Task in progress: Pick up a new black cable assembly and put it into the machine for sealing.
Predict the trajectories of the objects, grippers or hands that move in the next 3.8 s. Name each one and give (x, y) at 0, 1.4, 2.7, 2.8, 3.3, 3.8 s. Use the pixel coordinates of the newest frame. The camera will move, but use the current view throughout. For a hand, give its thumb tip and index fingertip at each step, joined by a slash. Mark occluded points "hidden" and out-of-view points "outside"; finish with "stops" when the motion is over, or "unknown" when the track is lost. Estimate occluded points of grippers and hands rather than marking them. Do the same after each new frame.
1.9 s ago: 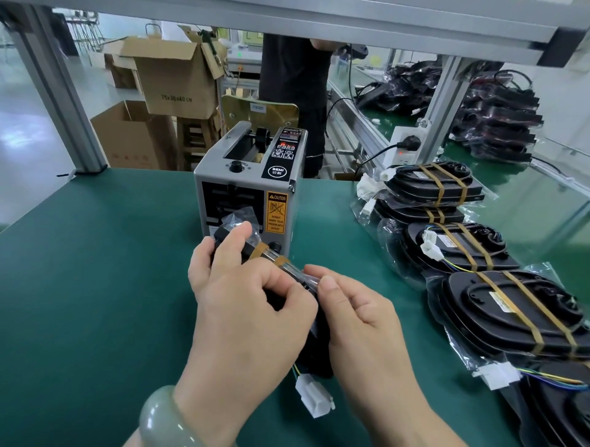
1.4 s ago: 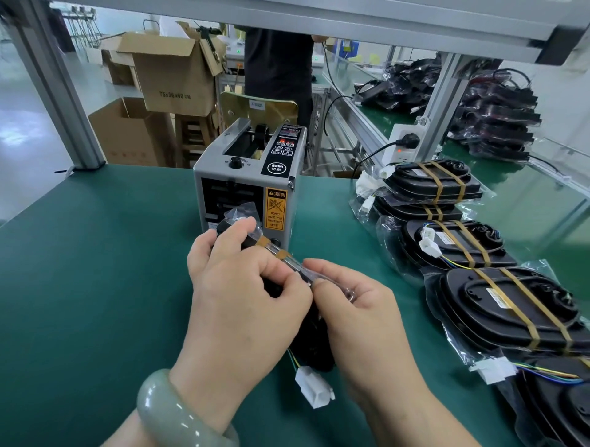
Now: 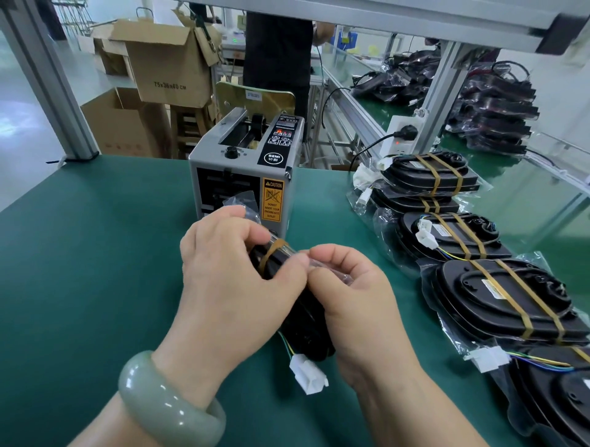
black oval cable assembly with plastic film and tan bands: (288, 286) (281, 289) (272, 277) stops
left hand: (297, 259)/(271, 238) (277, 252)/(300, 241) (224, 189)/(227, 200) stops
right hand: (300, 273)/(300, 258) (288, 340)/(288, 274) (276, 283)/(279, 201) (276, 283)/(279, 201) (277, 283)/(277, 206) (277, 283)/(277, 208)

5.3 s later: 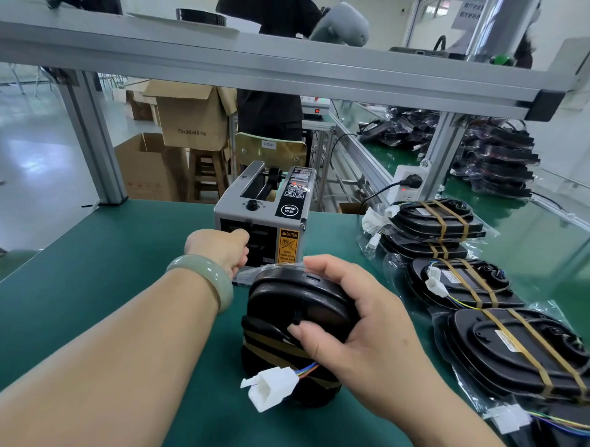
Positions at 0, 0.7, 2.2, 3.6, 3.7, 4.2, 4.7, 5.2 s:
black oval cable assembly with plastic film and tan bands: (296, 334) (292, 332) (293, 337) (300, 328) (302, 328) (323, 310) (322, 322) (328, 335)
left hand: (239, 238)/(243, 244) (274, 264)/(285, 259) (286, 263)/(271, 277) (313, 239)/(315, 252) (314, 236)/(318, 248) (294, 277)/(306, 244) (306, 324)/(320, 292) (315, 341)/(316, 281)
right hand: (293, 332)/(296, 263) (302, 329)/(294, 274) (287, 330)/(293, 278) (300, 351)/(338, 264) (303, 349)/(322, 285) (329, 347)/(351, 284) (327, 349)/(351, 285) (329, 362)/(344, 298)

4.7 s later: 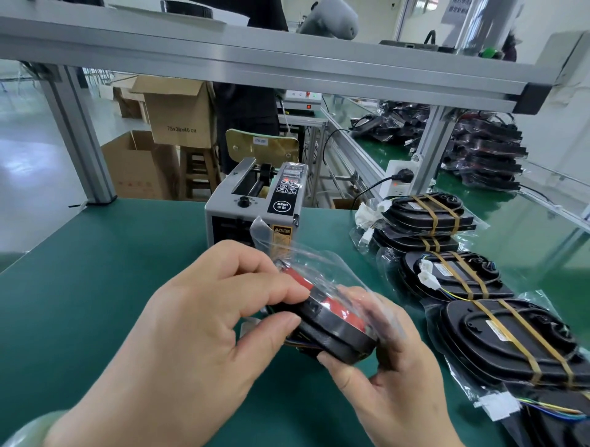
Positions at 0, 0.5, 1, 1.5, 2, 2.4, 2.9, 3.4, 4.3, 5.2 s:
black oval cable assembly with plastic film and tan bands: (315, 318) (321, 330) (304, 329) (289, 309) (291, 331) (295, 328) (287, 332) (288, 334) (287, 337) (289, 338)
left hand: (299, 320)/(313, 288) (308, 336)/(309, 277) (278, 312)/(286, 260) (240, 291)/(242, 246) (281, 332)/(285, 268) (286, 343)/(286, 246) (228, 244)/(229, 251) (239, 234)/(241, 241) (257, 286)/(242, 306) (253, 289)/(245, 310)
right hand: (321, 344)/(343, 280) (322, 357)/(337, 293) (297, 373)/(321, 275) (285, 346)/(290, 292) (282, 349)/(301, 317) (294, 363)/(263, 259) (292, 348)/(269, 282) (290, 351)/(269, 287) (273, 352)/(270, 291) (276, 357)/(266, 285)

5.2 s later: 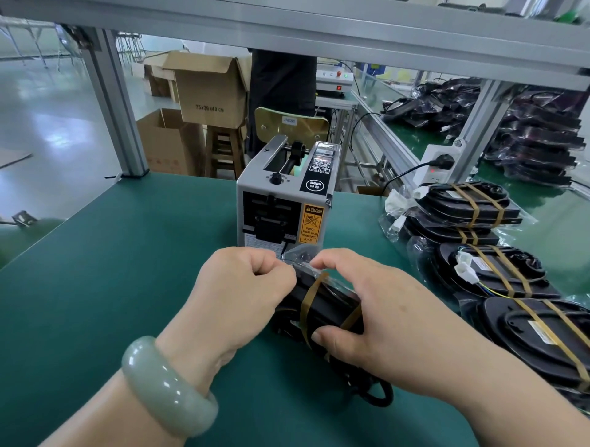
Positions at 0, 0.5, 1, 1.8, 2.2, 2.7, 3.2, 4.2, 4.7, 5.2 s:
left hand: (285, 266)/(275, 287) (289, 264)/(295, 279) (283, 265)/(273, 283) (305, 241)/(308, 258) (311, 250)/(313, 253) (287, 254)/(291, 259) (292, 255)/(268, 271) (296, 248)/(262, 262) (295, 253)/(283, 266) (301, 247)/(263, 267)
right hand: (308, 335)/(301, 262) (307, 335)/(301, 264) (313, 327)/(297, 273) (314, 326)/(331, 274) (318, 326)/(332, 271) (310, 336)/(323, 277) (307, 335)/(322, 278) (306, 333)/(323, 275) stops

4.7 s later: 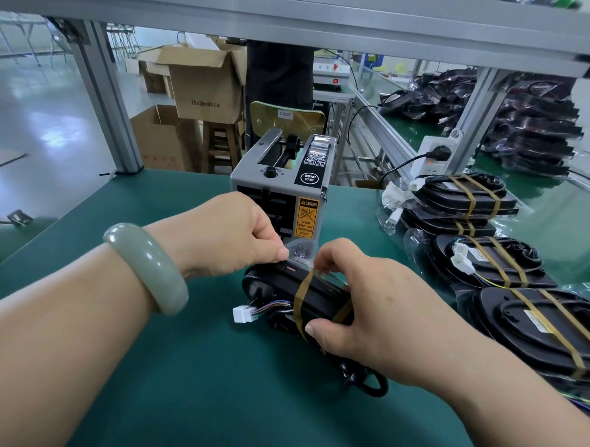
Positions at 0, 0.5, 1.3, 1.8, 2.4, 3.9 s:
black oval cable assembly with plastic film and tan bands: (312, 307) (313, 304) (311, 305) (311, 305) (311, 306) (325, 306)
left hand: (289, 246)/(278, 259) (295, 240)/(256, 261) (299, 248)/(273, 255) (302, 245)/(270, 255) (303, 244)/(273, 258) (302, 241)/(305, 248)
right hand: (299, 325)/(316, 267) (303, 322)/(317, 268) (303, 320)/(313, 265) (302, 317)/(316, 264) (303, 320)/(315, 264) (349, 337)/(351, 256)

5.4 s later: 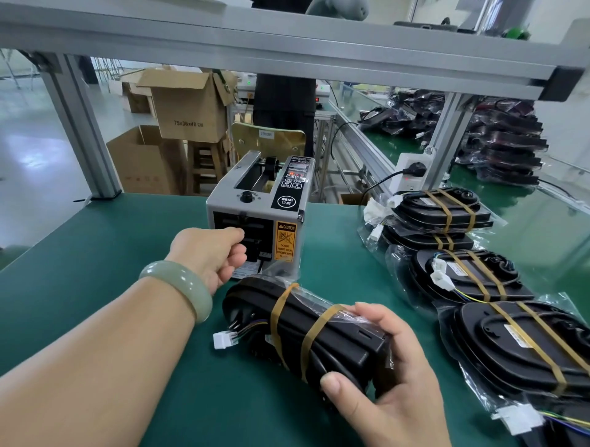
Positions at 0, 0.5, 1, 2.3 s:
black oval cable assembly with plastic film and tan bands: (302, 332) (300, 334) (304, 344) (309, 352)
left hand: (241, 227)/(240, 238) (244, 231)/(242, 247) (303, 328)/(314, 338) (344, 364)/(359, 342)
right hand: (317, 387)/(348, 309) (331, 380)/(350, 300) (298, 375)/(315, 305) (346, 352)/(327, 323)

